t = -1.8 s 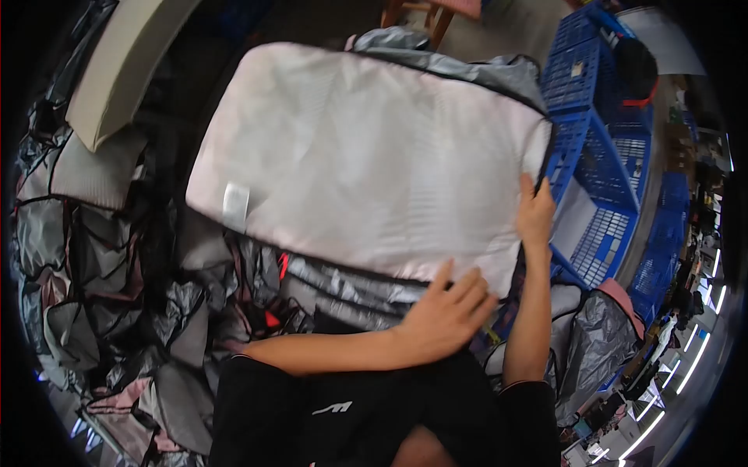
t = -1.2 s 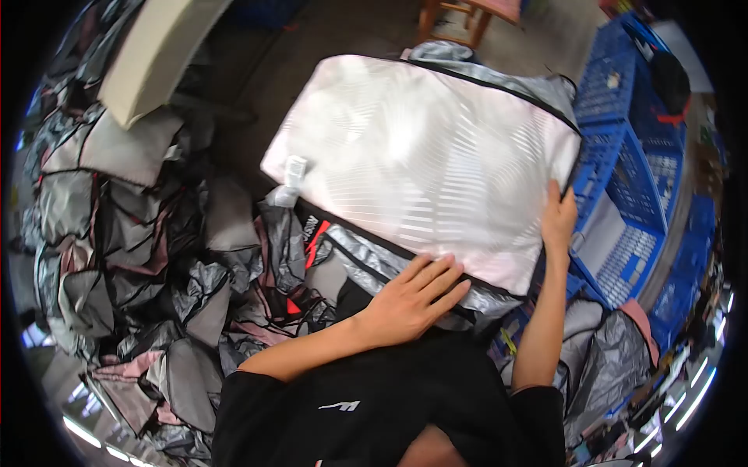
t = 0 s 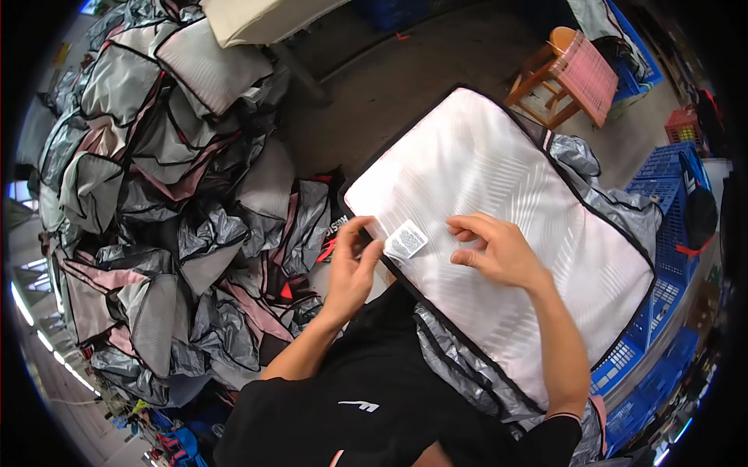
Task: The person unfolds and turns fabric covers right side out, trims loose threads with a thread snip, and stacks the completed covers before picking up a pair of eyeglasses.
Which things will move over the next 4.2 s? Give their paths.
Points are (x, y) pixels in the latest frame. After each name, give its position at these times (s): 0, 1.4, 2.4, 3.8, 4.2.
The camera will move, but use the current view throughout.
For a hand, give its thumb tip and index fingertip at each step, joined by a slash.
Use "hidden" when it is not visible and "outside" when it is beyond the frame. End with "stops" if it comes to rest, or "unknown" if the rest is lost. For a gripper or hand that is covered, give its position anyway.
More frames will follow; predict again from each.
pink and silver fabric cover: (497, 228) (514, 240) (520, 240) (547, 255) (569, 275)
left hand: (379, 241)/(375, 224) (398, 236)/(404, 234) (389, 234)/(395, 234) (578, 228)/(590, 219) (566, 178)/(566, 172)
right hand: (451, 250)/(453, 221) (418, 223)/(417, 221) (410, 220)/(423, 226) (648, 304)/(630, 316) (652, 346)/(638, 351)

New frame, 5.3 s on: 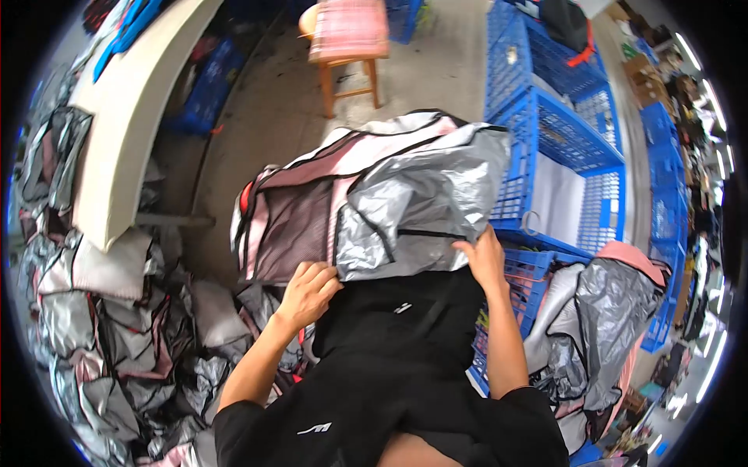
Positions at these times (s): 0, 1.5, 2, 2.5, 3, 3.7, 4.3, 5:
pink and silver fabric cover: (374, 204) (373, 222) (400, 220) (394, 215) (397, 218) (353, 228) (371, 211) (395, 211)
left hand: (337, 290)/(335, 284) (361, 328)/(350, 329) (349, 308)/(332, 305) (408, 298)/(392, 286) (406, 297)/(393, 285) (412, 297)/(398, 291) (405, 303)/(389, 297) (338, 243)/(340, 224)
right hand: (456, 244)/(475, 222) (421, 273)/(434, 235) (417, 298)/(418, 289) (416, 349)/(411, 344) outside (424, 202)/(423, 187) (444, 241)/(440, 230) (466, 300)/(458, 294)

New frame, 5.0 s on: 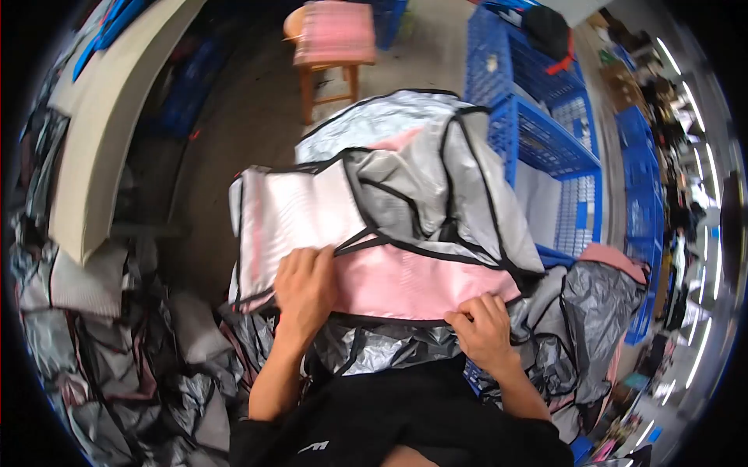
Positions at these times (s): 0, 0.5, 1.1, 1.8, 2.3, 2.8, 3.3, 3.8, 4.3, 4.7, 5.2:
pink and silver fabric cover: (386, 233) (411, 251) (391, 242) (356, 242) (354, 241) (353, 244) (354, 242) (349, 245) (353, 249) (356, 245) (372, 242)
black thread snip: hidden hidden (539, 272) (380, 249) (377, 248) (376, 248) (373, 246) (410, 243) (385, 275) (399, 258) (406, 271)
left hand: (327, 266)/(329, 247) (318, 283)/(318, 274) (342, 270)/(338, 265) (334, 255)/(321, 272) (335, 254)/(323, 273) (335, 255)/(324, 272) (337, 258)/(326, 274) (345, 271)/(334, 270) (356, 299)/(364, 267) (357, 278)/(359, 266) (363, 263)/(363, 258)
right hand: (457, 319)/(450, 313) (535, 279)/(538, 276) (535, 274)/(534, 274) (383, 258)/(390, 248) (381, 257)/(389, 249) (379, 255)/(385, 247) (374, 251)/(382, 245) (401, 250)/(413, 237) (381, 279)/(390, 269) (391, 262)/(403, 250) (394, 273)/(406, 263)

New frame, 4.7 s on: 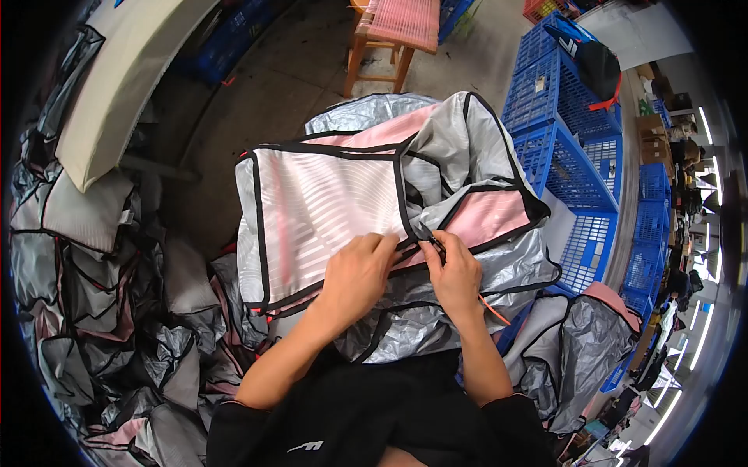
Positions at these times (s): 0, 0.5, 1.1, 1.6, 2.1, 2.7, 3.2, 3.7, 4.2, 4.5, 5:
pink and silver fabric cover: (397, 219) (411, 220) (411, 221) (410, 221) (425, 222) (440, 222) (436, 215) (412, 215) (417, 211) (433, 230) (456, 225)
black thread snip: (434, 243) (440, 257) (428, 260) (423, 255) (578, 290) hidden hidden hidden hidden hidden hidden
left hand: (390, 254)/(395, 241) (397, 240)/(398, 235) (398, 242)/(399, 236) (397, 245)/(398, 238) (390, 244)/(392, 235) (388, 242)/(390, 234) (394, 242)/(402, 226) (422, 261)/(416, 237) (367, 258)/(360, 238) (428, 228)/(421, 217) (281, 32)/(287, 52)
right hand: (424, 245)/(438, 236) (428, 256)/(442, 249) (420, 259)/(431, 254) (418, 257)/(428, 250) (580, 293)/(576, 285) (539, 285)/(538, 292) (534, 286)/(544, 294) (543, 155)/(557, 144) (515, 181)/(525, 190) (522, 249)/(524, 255) (522, 221)/(517, 229)

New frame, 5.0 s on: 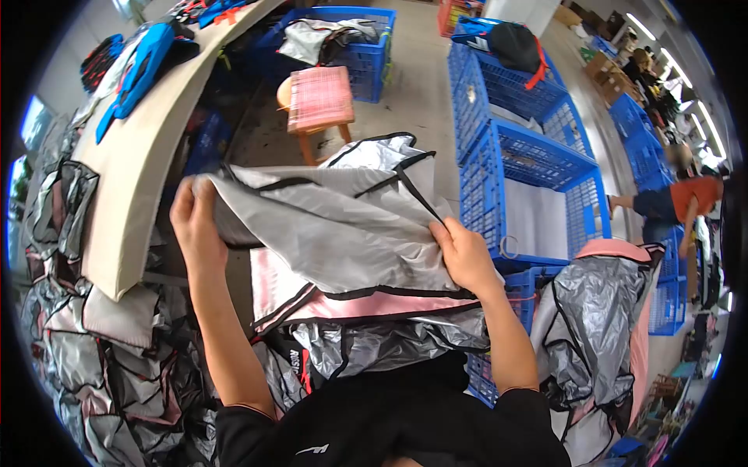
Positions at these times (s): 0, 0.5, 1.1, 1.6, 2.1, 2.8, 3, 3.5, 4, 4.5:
pink and silver fabric cover: (356, 251) (341, 268) (333, 270) (336, 260) (334, 269) (354, 254) (350, 245) (365, 256) (358, 260) (342, 264)
left hand: (207, 177)/(215, 186) (262, 259)/(277, 257) (280, 254)/(272, 255) (290, 284)/(306, 285) (292, 325)/(299, 332) (310, 276)/(287, 241) (383, 297)/(378, 278) (401, 321)/(398, 297) (400, 325)/(399, 299) (418, 338)/(410, 313)
right hand: (432, 226)/(441, 234) (410, 228)/(424, 233) (412, 306)/(414, 298) (453, 267)/(440, 256) (429, 296)/(416, 290) (419, 324)/(408, 319) (422, 332)/(409, 325) (442, 449)/(438, 453) (356, 423)/(309, 369) (392, 220)/(412, 230)

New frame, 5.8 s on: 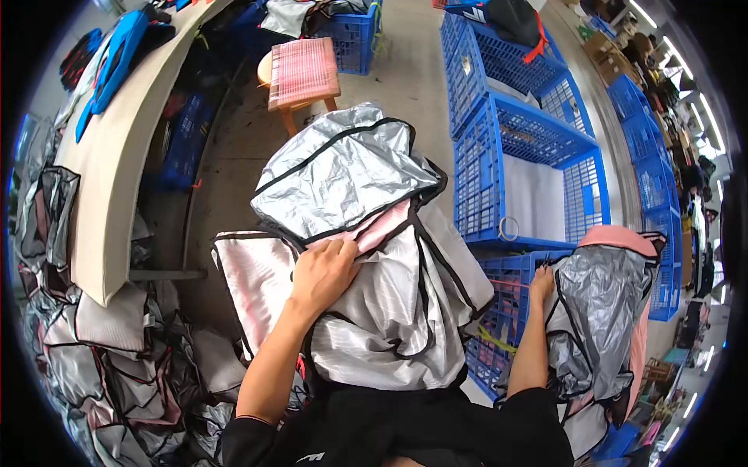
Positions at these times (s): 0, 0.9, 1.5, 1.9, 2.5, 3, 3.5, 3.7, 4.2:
pink and silver fabric cover: (362, 251) (346, 246) (346, 245) (351, 244) (346, 247) (319, 252) (276, 179) (329, 227) (328, 222)
black thread snip: hidden (423, 241) (452, 232) hidden hidden hidden hidden hidden hidden
left hand: (358, 263)/(349, 254) (355, 261)/(346, 257) (357, 264)/(347, 257) (357, 265)/(348, 256) (356, 262)/(349, 258) (331, 249)/(326, 246) (341, 324)/(325, 330) (370, 324)/(362, 322) (293, 314)/(275, 290)
right hand: (537, 264)/(540, 263) (427, 251)/(426, 234) (448, 242)/(451, 222) (540, 256)/(543, 260) (536, 253)/(552, 253) (417, 170)/(411, 165) (510, 223)/(495, 202) (474, 272)/(471, 257) (483, 252)/(480, 255)

